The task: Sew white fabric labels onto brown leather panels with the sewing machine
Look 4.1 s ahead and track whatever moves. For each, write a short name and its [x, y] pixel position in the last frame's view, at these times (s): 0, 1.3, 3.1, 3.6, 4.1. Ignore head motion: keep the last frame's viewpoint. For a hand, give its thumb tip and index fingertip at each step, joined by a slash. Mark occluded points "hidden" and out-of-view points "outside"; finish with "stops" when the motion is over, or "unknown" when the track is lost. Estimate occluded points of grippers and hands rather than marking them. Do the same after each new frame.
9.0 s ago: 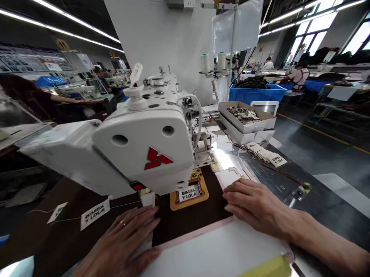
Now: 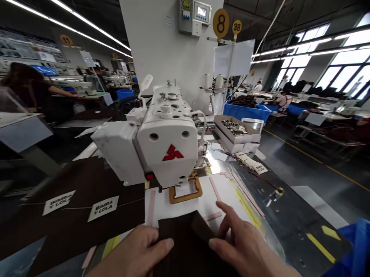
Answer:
brown leather panel: [186, 248] [186, 224] [184, 212] [182, 206] [190, 212]
white template board with taped edges: [211, 215] [211, 215] [197, 246] [208, 224] [192, 243]
right hand: [216, 241]/[214, 206] [210, 181]/[205, 180] [224, 222]/[215, 210] [223, 220]/[218, 209] [225, 226]/[218, 215]

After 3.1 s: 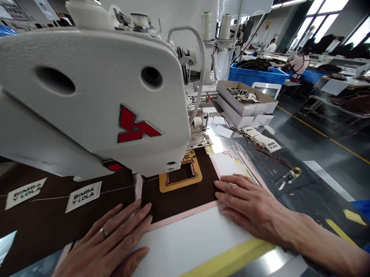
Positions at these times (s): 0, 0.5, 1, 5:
brown leather panel: [180, 194] [176, 189] [186, 194] [176, 184]
white template board with taped edges: [194, 235] [208, 211] [186, 230] [206, 216]
right hand: [226, 210]/[215, 196] [226, 210]/[220, 197] [227, 215]/[219, 202] [276, 136]/[280, 142]

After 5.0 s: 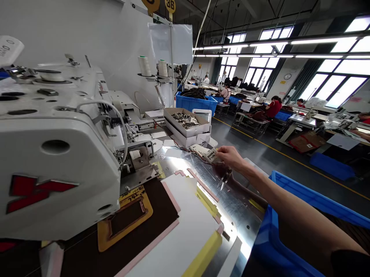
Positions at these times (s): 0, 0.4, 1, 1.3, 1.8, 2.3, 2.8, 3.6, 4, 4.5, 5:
brown leather panel: [124, 237] [137, 246] [144, 244] [133, 255] [136, 251] [138, 248] [139, 247] [129, 259] [124, 262] [124, 260] [121, 262]
white BIMBA Y LOLA label: [211, 155] [130, 220] [110, 226] [107, 231] [111, 229] [113, 225] [111, 228] [101, 237] [99, 238] [101, 238] [102, 237]
white template board with taped edges: [168, 242] [168, 242] [156, 274] outside outside [159, 268] [158, 269] outside outside stops
right hand: [212, 151]/[216, 156] [152, 202]/[161, 199] [136, 215]/[133, 221] [125, 252]/[123, 242] [127, 260]/[124, 235] [137, 241]/[135, 228] [131, 239]/[132, 230] [125, 254]/[114, 238] stops

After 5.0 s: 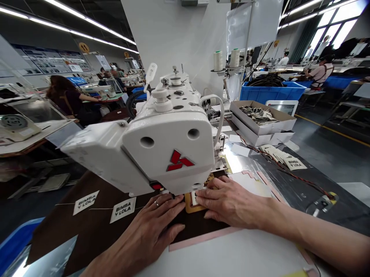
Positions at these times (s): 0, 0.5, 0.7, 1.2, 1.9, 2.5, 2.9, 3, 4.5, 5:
right hand: [205, 218]/[196, 203] [205, 218]/[196, 203] [205, 218]/[196, 203] [210, 215]/[199, 203] [210, 215]/[198, 203] [210, 214]/[200, 205] [210, 215]/[203, 208] [209, 215]/[201, 204] [209, 216]/[204, 205] [210, 216]/[200, 205]

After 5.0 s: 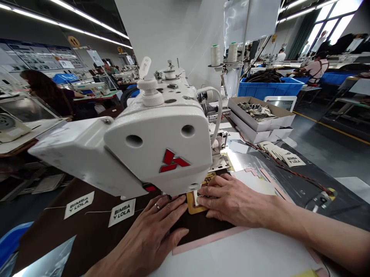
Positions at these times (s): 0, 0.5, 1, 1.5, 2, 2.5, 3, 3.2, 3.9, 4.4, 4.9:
brown leather panel: [197, 219] [194, 211] [193, 206] [193, 206] [183, 224] [193, 218] stops
white BIMBA Y LOLA label: [197, 198] [196, 193] [197, 191] [199, 189] [184, 203] [190, 198] stops
white template board with taped edges: [220, 252] [215, 242] [213, 236] [214, 236] [202, 272] [211, 255] [212, 256] stops
left hand: [181, 228]/[189, 205] [178, 223]/[185, 202] [179, 222]/[184, 200] [174, 226]/[181, 206] [150, 251]/[159, 225] [181, 222]/[190, 203] [183, 222]/[195, 199] [183, 224]/[194, 200] [181, 227]/[193, 201] [183, 225]/[192, 197] [182, 223]/[194, 201]
right hand: [208, 216]/[198, 204] [206, 206]/[198, 197] [204, 201]/[198, 193] [209, 202]/[204, 193] [211, 228]/[198, 212] [204, 230]/[194, 212] [204, 228]/[199, 216] [204, 229]/[197, 217] [201, 228]/[193, 214] [199, 230]/[194, 215] [202, 234]/[192, 215]

